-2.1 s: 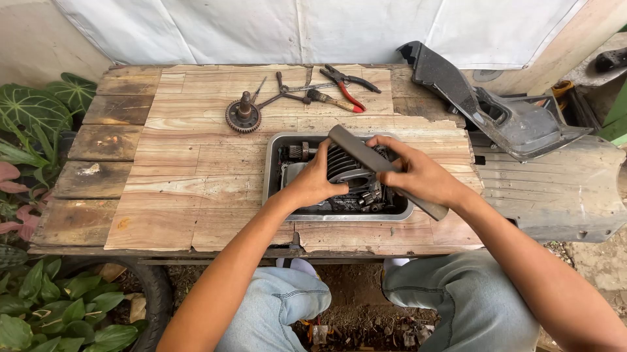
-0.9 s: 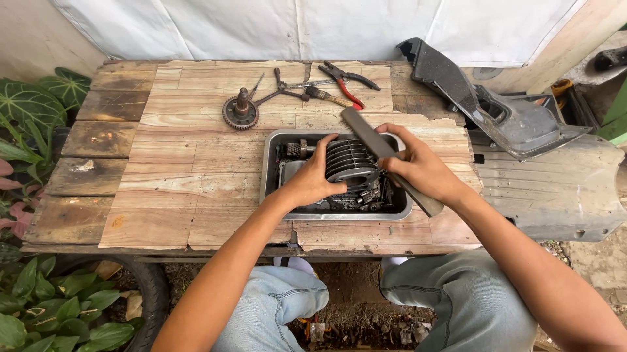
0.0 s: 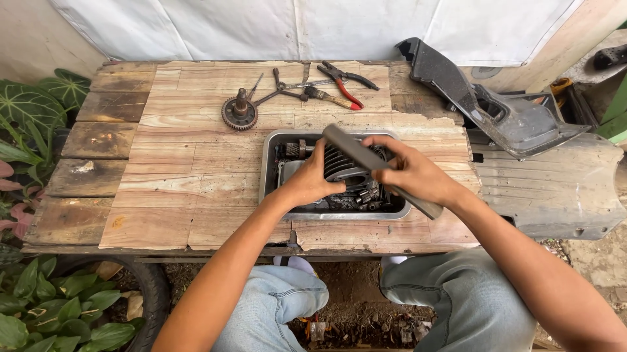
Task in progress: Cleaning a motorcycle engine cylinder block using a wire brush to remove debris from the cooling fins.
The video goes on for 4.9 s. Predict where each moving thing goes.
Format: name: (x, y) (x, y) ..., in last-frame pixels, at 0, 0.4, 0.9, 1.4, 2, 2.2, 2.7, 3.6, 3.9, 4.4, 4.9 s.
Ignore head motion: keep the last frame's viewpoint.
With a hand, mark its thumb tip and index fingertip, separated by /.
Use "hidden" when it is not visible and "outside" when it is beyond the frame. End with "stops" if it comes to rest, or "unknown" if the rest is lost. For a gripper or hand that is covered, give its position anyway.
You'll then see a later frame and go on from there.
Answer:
wooden-handled wire brush: (382, 171) (390, 157) (391, 160) (386, 164) (394, 160) (387, 165) (398, 181) (391, 170) (379, 185) (380, 192) (382, 190)
right hand: (373, 176)/(363, 142) (381, 163)/(377, 126) (381, 165)/(375, 129) (375, 167)/(369, 137) (381, 161)/(377, 131) (377, 167)/(371, 137) (384, 180)/(380, 155) (375, 174)/(373, 147) (365, 186)/(364, 158) (366, 193)/(370, 168) (367, 191)/(371, 167)

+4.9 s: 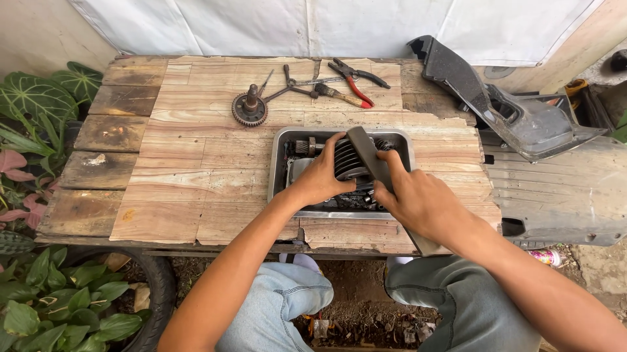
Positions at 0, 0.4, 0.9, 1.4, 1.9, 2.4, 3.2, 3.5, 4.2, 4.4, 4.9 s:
wooden-handled wire brush: (390, 189) (394, 191) (393, 171) (398, 156) (405, 142) (393, 161) (401, 147) (394, 161) (393, 161) (418, 142) (399, 157)
right hand: (376, 189)/(379, 165) (378, 193)/(380, 164) (385, 184)/(366, 156) (382, 168)/(372, 144) (385, 149)/(378, 128) (368, 169)/(359, 151) (382, 152)/(372, 135) (370, 165)/(356, 144) (369, 171)/(355, 149) (398, 152)/(389, 126) (380, 162)/(365, 144)

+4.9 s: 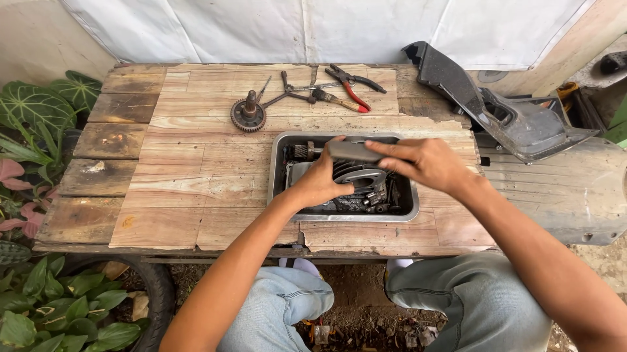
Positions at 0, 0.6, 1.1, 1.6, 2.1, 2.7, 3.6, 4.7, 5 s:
wooden-handled wire brush: (400, 159) (404, 155) (401, 157) (396, 163) (399, 165) (402, 168) (400, 156) (394, 168) (408, 150)
right hand: (381, 165)/(367, 148) (386, 159)/(374, 142) (382, 160)/(368, 143) (374, 165)/(360, 145) (375, 172)/(361, 151) (379, 175)/(367, 155) (379, 162)/(366, 143) (374, 176)/(361, 154) (390, 154)/(382, 131)

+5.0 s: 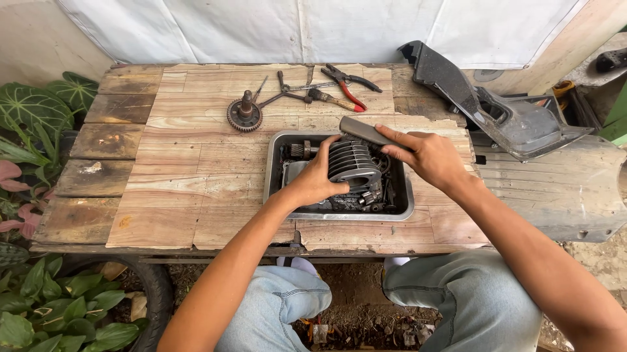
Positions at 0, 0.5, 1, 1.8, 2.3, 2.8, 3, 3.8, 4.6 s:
wooden-handled wire brush: (403, 148) (401, 149) (400, 149) (397, 139) (393, 139) (389, 144) (385, 158) (385, 161) (389, 151)
right hand: (385, 151)/(377, 129) (382, 154)/(373, 132) (380, 154)/(370, 135) (378, 146)/(372, 123) (376, 146)/(370, 124) (371, 149)/(361, 129) (365, 165)/(353, 145) (366, 170)/(353, 146) (368, 158)/(357, 137)

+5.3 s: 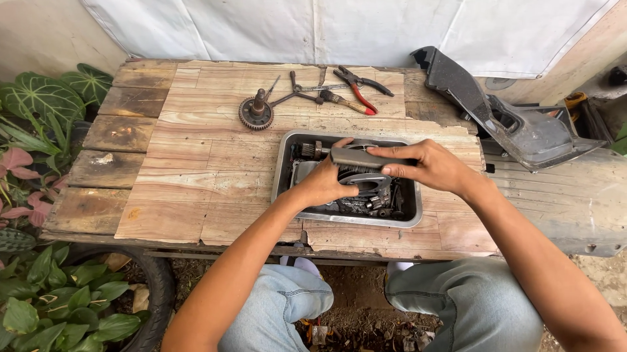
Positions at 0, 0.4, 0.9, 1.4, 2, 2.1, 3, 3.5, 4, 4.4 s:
wooden-handled wire brush: (404, 162) (402, 161) (402, 151) (401, 158) (397, 153) (397, 158) (401, 161) (402, 160) (406, 148) (407, 155)
left hand: (359, 188)/(351, 138) (359, 189)/(349, 140) (362, 191)/(343, 145) (363, 187)/(350, 141) (367, 190)/(345, 149) (368, 190)/(349, 146) (364, 190)/(349, 141) (378, 188)/(347, 149) (364, 187)/(349, 142) (365, 192)/(347, 141)
right hand: (385, 173)/(372, 154) (378, 171)/(367, 152) (380, 159)/(372, 139) (380, 170)/(371, 149) (378, 164)/(369, 143) (375, 169)/(364, 151) (382, 172)/(369, 149) (382, 172)/(370, 149) (387, 157)/(380, 135) (391, 163)/(383, 143)

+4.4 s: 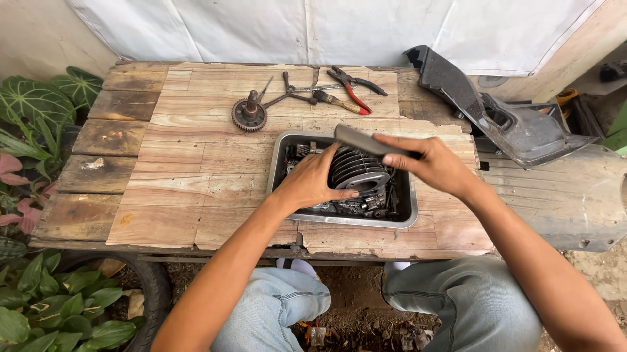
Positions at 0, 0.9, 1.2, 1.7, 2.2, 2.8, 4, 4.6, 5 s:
wooden-handled wire brush: (402, 154) (402, 151) (405, 151) (399, 165) (398, 167) (409, 149) (413, 148) (411, 150) (418, 148)
left hand: (360, 192)/(341, 140) (343, 194)/(333, 150) (342, 195)/(332, 155) (360, 191)/(337, 140) (360, 190)/(338, 139) (355, 189)/(339, 141) stops
right hand: (385, 162)/(377, 142) (385, 160)/(378, 137) (386, 160)/(378, 139) (377, 175)/(369, 151) (380, 176)/(370, 155) (393, 157)/(389, 133) (399, 153)/(392, 133) (396, 155)/(389, 132) (404, 152)/(397, 128)

